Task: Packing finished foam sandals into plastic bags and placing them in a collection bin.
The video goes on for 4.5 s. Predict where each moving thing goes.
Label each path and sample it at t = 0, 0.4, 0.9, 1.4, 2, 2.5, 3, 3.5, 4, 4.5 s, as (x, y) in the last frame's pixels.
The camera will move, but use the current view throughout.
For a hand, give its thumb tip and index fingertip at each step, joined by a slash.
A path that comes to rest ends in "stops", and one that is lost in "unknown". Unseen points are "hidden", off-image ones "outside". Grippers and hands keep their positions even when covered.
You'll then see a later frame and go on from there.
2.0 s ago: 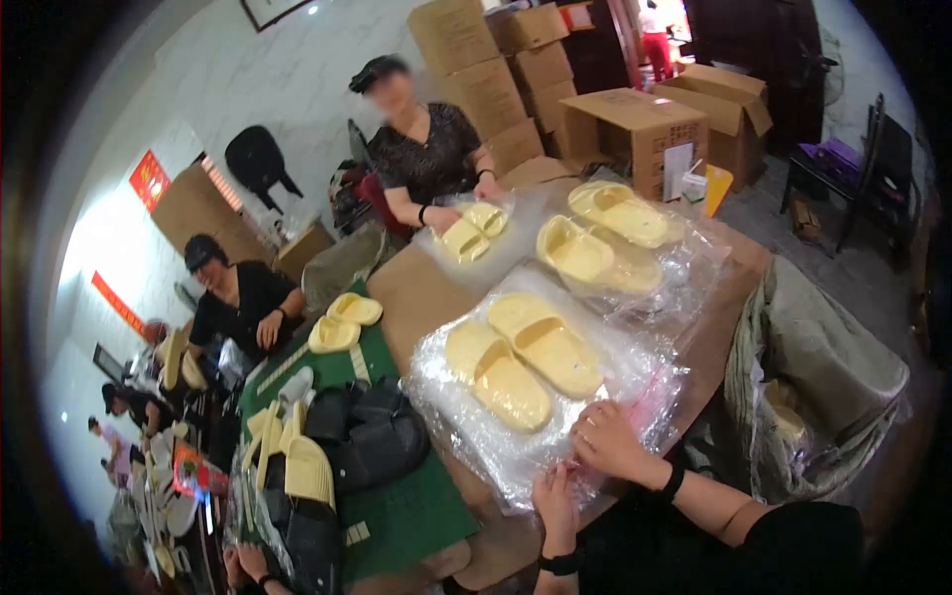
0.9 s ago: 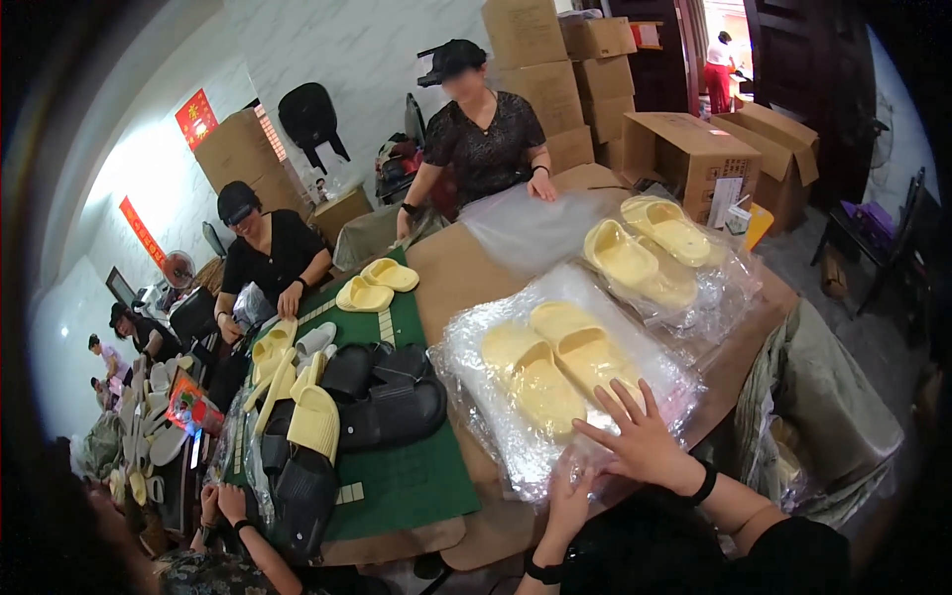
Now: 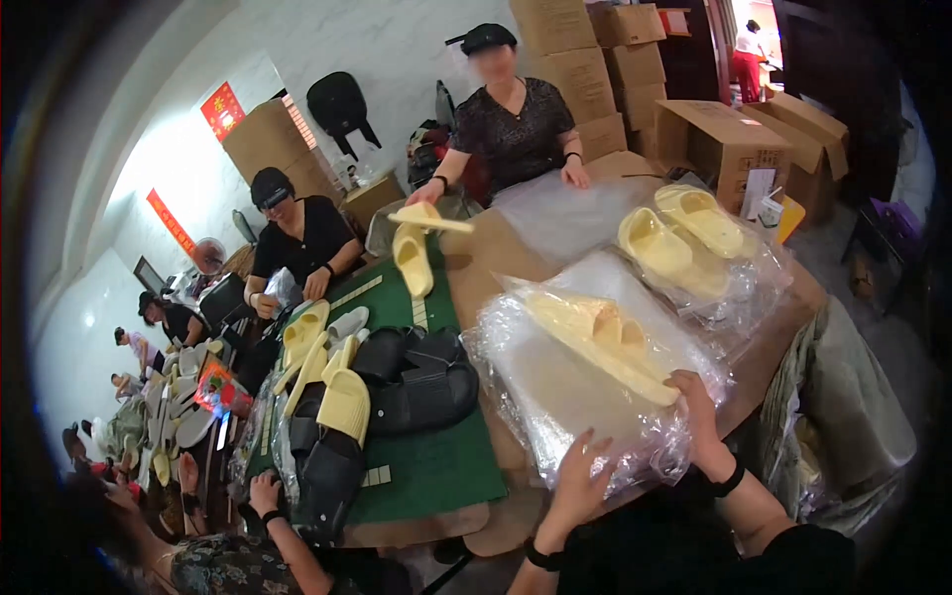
bagged pair of yellow sandals: (598, 342) (596, 346) (608, 326) (669, 309) (689, 344) (868, 337) (877, 422) hidden (830, 444) (798, 446)
pair of black sandals: (422, 387) (417, 388) (413, 344) (537, 318) (558, 367) stops
left hand: (611, 463)/(600, 440) (425, 408)/(398, 402) (397, 353)/(395, 343) (540, 310)/(539, 313) (686, 539)/(707, 507) (774, 507)/(820, 481) (742, 488)/(745, 486) (746, 482)/(756, 479) (743, 490)/(746, 490) (757, 499)/(760, 501)
right hand: (666, 407)/(665, 384) (670, 401)/(667, 386) (669, 399)/(679, 374) (704, 385)/(710, 362) (769, 387)/(756, 377) (908, 423)/(916, 399) (910, 432)/(912, 419) unknown

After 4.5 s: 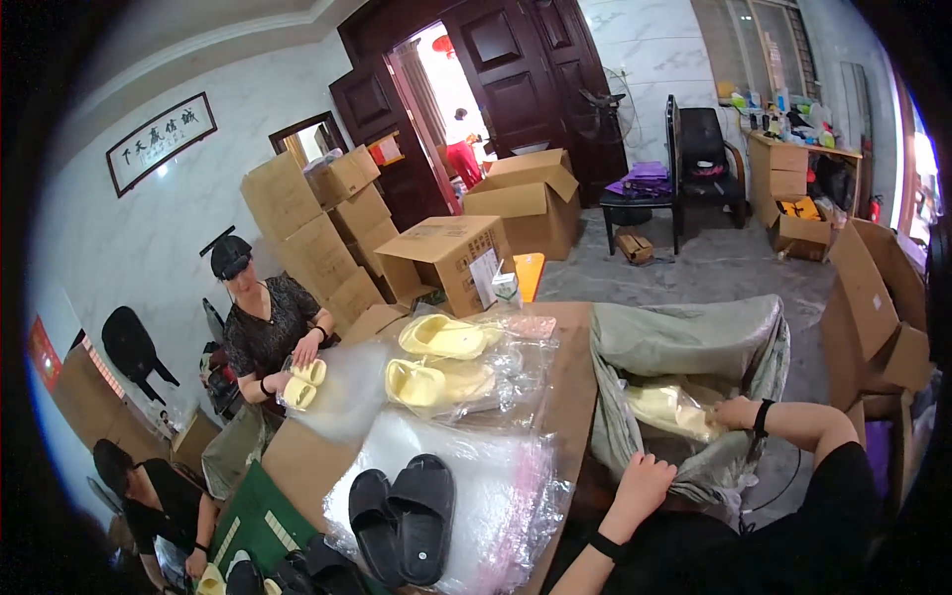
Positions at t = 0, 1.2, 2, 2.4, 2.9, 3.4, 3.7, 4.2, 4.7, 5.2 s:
bundle of bagged yellow sandals: (443, 361) (443, 361) (435, 366) (433, 369) (428, 349) (645, 320) (694, 388) (664, 404) (689, 419) (672, 431)
left hand: (661, 479)/(666, 477) (645, 497)/(649, 488) (637, 511)/(641, 496) (634, 509)/(639, 495) (640, 506)/(642, 497) (644, 484)/(650, 471) (652, 478)/(657, 468) (640, 479)/(647, 466) (658, 479)/(664, 466) (647, 483)/(655, 473)
right hand: (723, 428)/(709, 422) (460, 315)/(486, 289) (478, 366)/(486, 360) (465, 362)/(473, 359) (488, 347)/(473, 347) (719, 308)/(701, 305) (756, 370)/(738, 345) (707, 382)/(696, 366) (707, 397)/(696, 388) (636, 432)/(640, 408)

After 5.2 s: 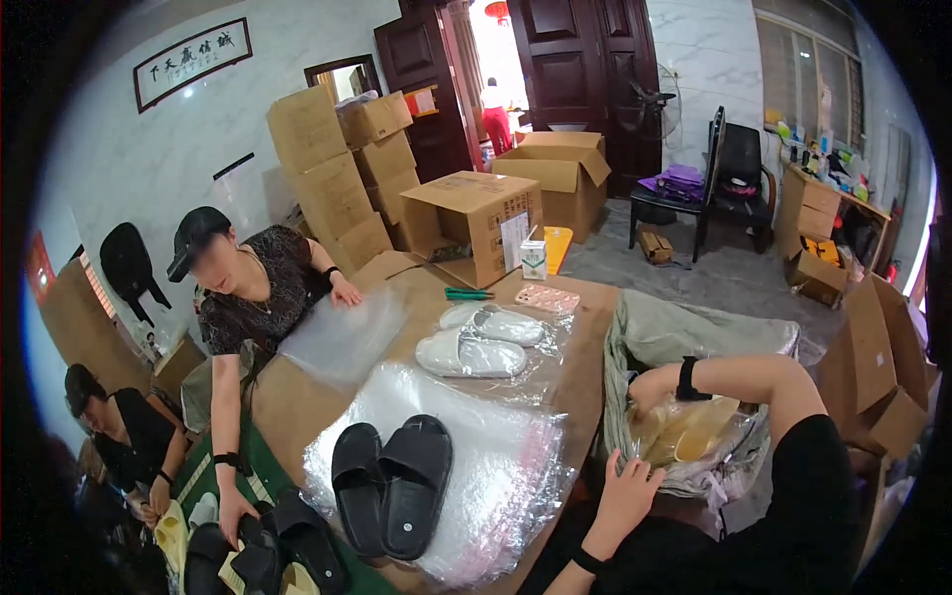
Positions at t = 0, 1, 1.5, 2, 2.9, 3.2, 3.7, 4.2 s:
bagged pair of white sandals: (480, 341) (480, 341) (480, 341) (485, 341) (478, 336) (533, 225) (691, 389) (693, 404)
left hand: (648, 481)/(657, 472) (633, 489)/(642, 471) (635, 505)/(639, 482) (637, 505)/(639, 480) (634, 498)/(635, 481) (629, 493)/(627, 490) (628, 482)/(630, 471) (636, 485)/(641, 471)
right hand: (640, 428)/(646, 405) (651, 459)/(645, 445) (522, 350)/(534, 320) (520, 347)/(531, 346) (513, 314)/(517, 300) (606, 253)/(598, 234) (768, 350)/(759, 322) (710, 388)/(702, 380)

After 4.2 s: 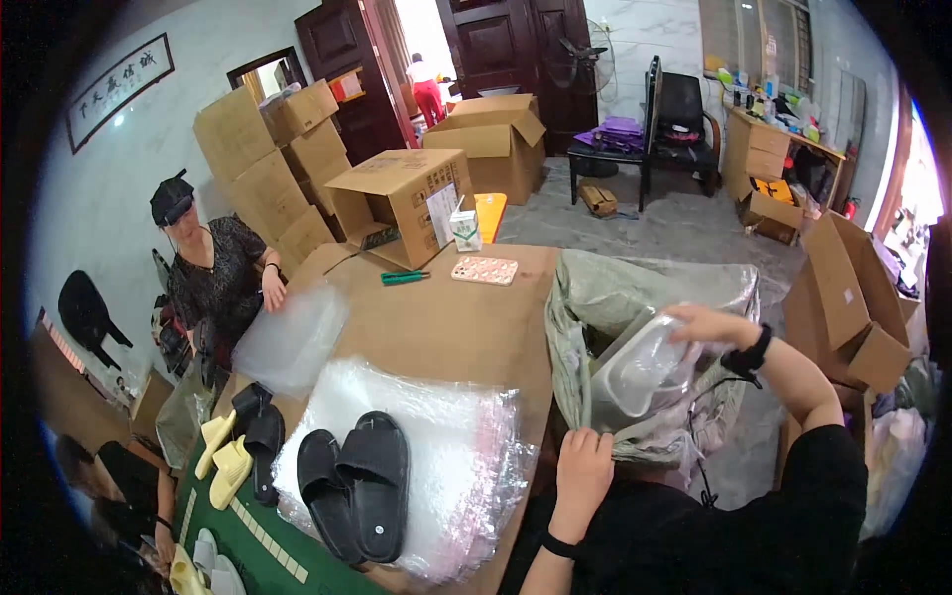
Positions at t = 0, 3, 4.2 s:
left hand: (603, 455)/(604, 441) (579, 515)/(566, 477) (450, 586)/(436, 582)
right hand: (667, 345)/(658, 337) (572, 511)/(555, 510) outside/(414, 575)

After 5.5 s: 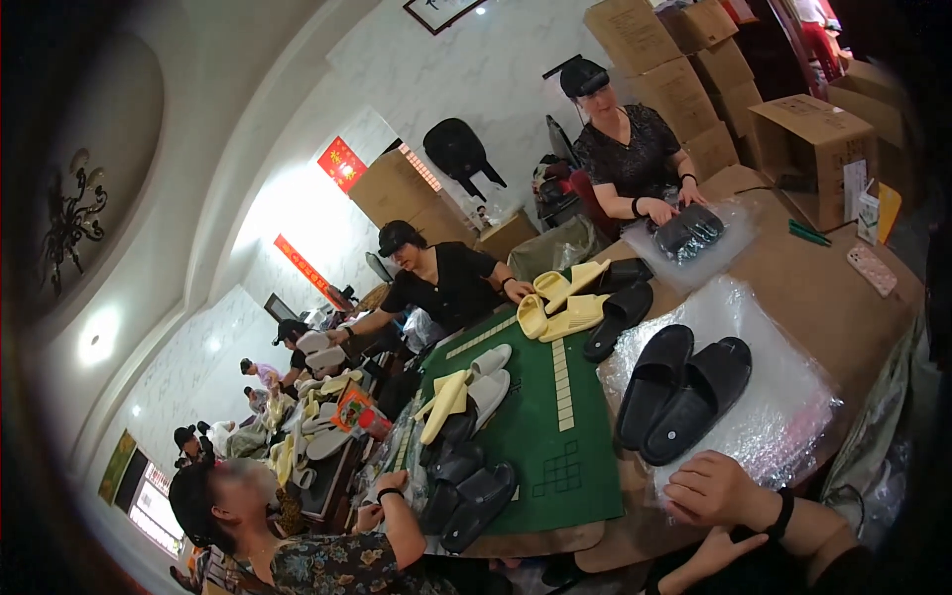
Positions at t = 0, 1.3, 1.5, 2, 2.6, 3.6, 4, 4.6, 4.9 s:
left hand: (763, 532)/(758, 509) (397, 477)/(392, 483) (397, 473)/(391, 480) (392, 470)/(384, 477) (400, 479)/(389, 484) (406, 514)/(394, 510) (443, 541)/(429, 531) (592, 529)/(568, 504) (674, 476)/(656, 443)
right hand: (670, 500)/(671, 489) (700, 476)/(709, 447) (706, 478)/(711, 452) (713, 496)/(715, 476) (712, 501)/(715, 479) (712, 506)/(714, 477) (710, 508)/(713, 477) (722, 498)/(718, 472) (720, 499)/(716, 474)

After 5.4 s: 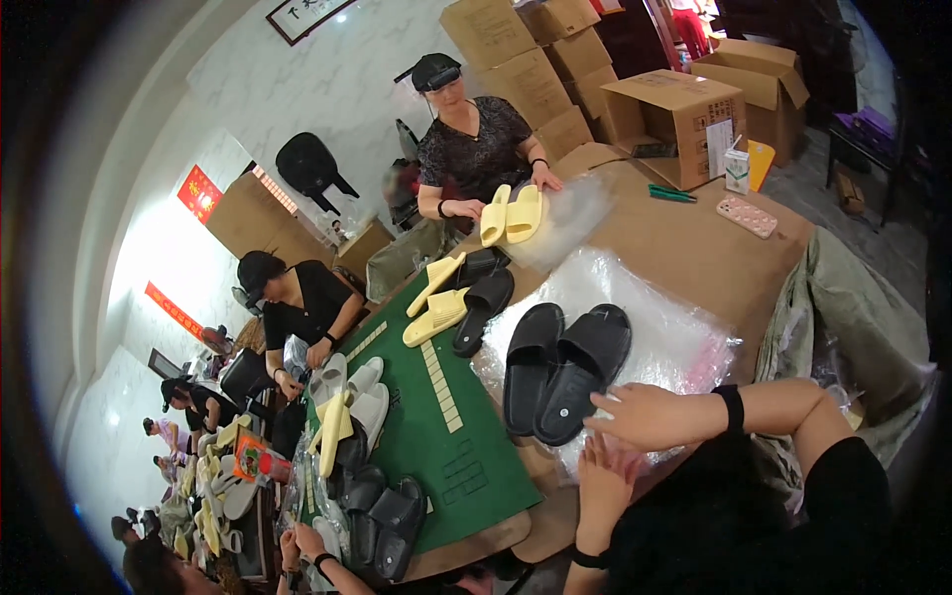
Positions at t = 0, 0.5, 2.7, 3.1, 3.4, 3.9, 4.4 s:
pair of black sandals: (565, 372) (565, 374) (584, 458) (631, 502) (668, 500) (685, 459) (708, 474)
left hand: (636, 462)/(624, 439) (646, 461)/(634, 432) (542, 492)/(527, 465) (443, 455)/(431, 456) (592, 445)/(588, 442) (583, 450)/(577, 453) (636, 452)/(624, 427)
right hand: (614, 445)/(587, 422) (576, 363)/(576, 353) (642, 453)/(629, 444) (703, 504)/(694, 500) (721, 514)/(701, 515) (715, 484)/(716, 461) (735, 493)/(733, 472)

